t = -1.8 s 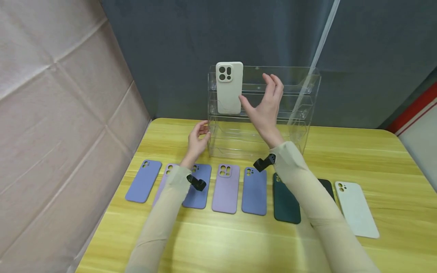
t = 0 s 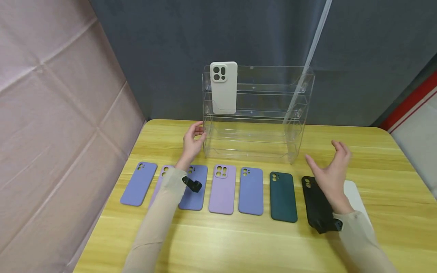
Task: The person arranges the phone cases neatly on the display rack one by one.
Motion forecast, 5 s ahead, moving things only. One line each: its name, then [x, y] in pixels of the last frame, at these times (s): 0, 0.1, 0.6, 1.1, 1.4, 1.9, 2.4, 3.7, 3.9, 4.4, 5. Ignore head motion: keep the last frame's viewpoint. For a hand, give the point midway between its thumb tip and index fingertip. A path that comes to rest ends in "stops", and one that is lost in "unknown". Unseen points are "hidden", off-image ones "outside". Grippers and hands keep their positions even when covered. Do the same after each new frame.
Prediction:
white dual-camera phone case: [356, 205] [356, 205] [356, 205] [351, 207] [351, 206] [352, 203] [349, 192] [322, 173] [316, 168] [294, 156] [270, 133]
right hand: [323, 149] [327, 154] [346, 176] [346, 182] [345, 184] [347, 181] [347, 170] [318, 150] [312, 146] [288, 135] [264, 110]

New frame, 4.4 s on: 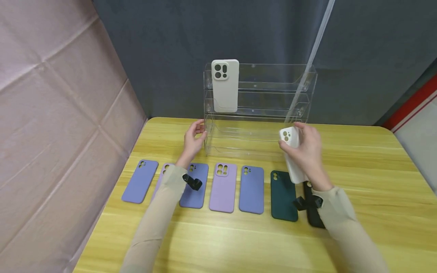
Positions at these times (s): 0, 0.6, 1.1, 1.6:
white dual-camera phone case: [295, 155] [271, 132] [261, 96] [256, 79]
right hand: [290, 133] [265, 109] [259, 71] [259, 55]

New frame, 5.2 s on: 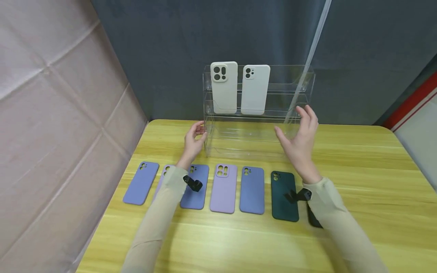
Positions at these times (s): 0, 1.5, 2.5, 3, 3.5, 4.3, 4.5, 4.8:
black phone case: [313, 215] [313, 215] [319, 202] [318, 197] [319, 179] [315, 143] [312, 131] [305, 113]
right hand: [288, 117] [313, 167] [313, 176] [313, 173] [314, 156] [314, 117] [311, 105] [304, 86]

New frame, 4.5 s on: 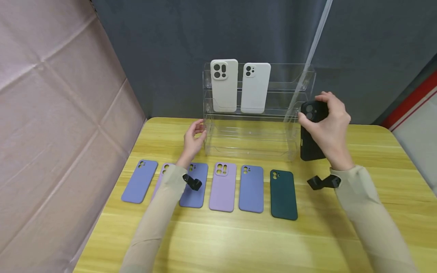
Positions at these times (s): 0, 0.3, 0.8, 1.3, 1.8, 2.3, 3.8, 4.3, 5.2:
black phone case: [315, 130] [308, 112] [297, 82] [291, 72] [288, 81] [286, 89] stops
right hand: [311, 104] [305, 84] [300, 54] [293, 43] [290, 57] [286, 67] [286, 72] [290, 91] [291, 126]

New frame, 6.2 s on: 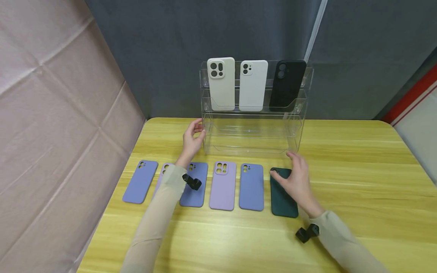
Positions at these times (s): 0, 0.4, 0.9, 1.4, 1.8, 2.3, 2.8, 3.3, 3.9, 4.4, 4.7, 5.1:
dark green phone case: [284, 193] [284, 193] [284, 192] [286, 194] [287, 189] [287, 181] [285, 169] [279, 155] [265, 140] [247, 126] [237, 115] [227, 101]
right hand: [281, 164] [278, 173] [275, 177] [277, 177] [280, 173] [282, 164] [280, 152] [274, 137] [259, 121] [240, 108] [230, 97] [220, 83]

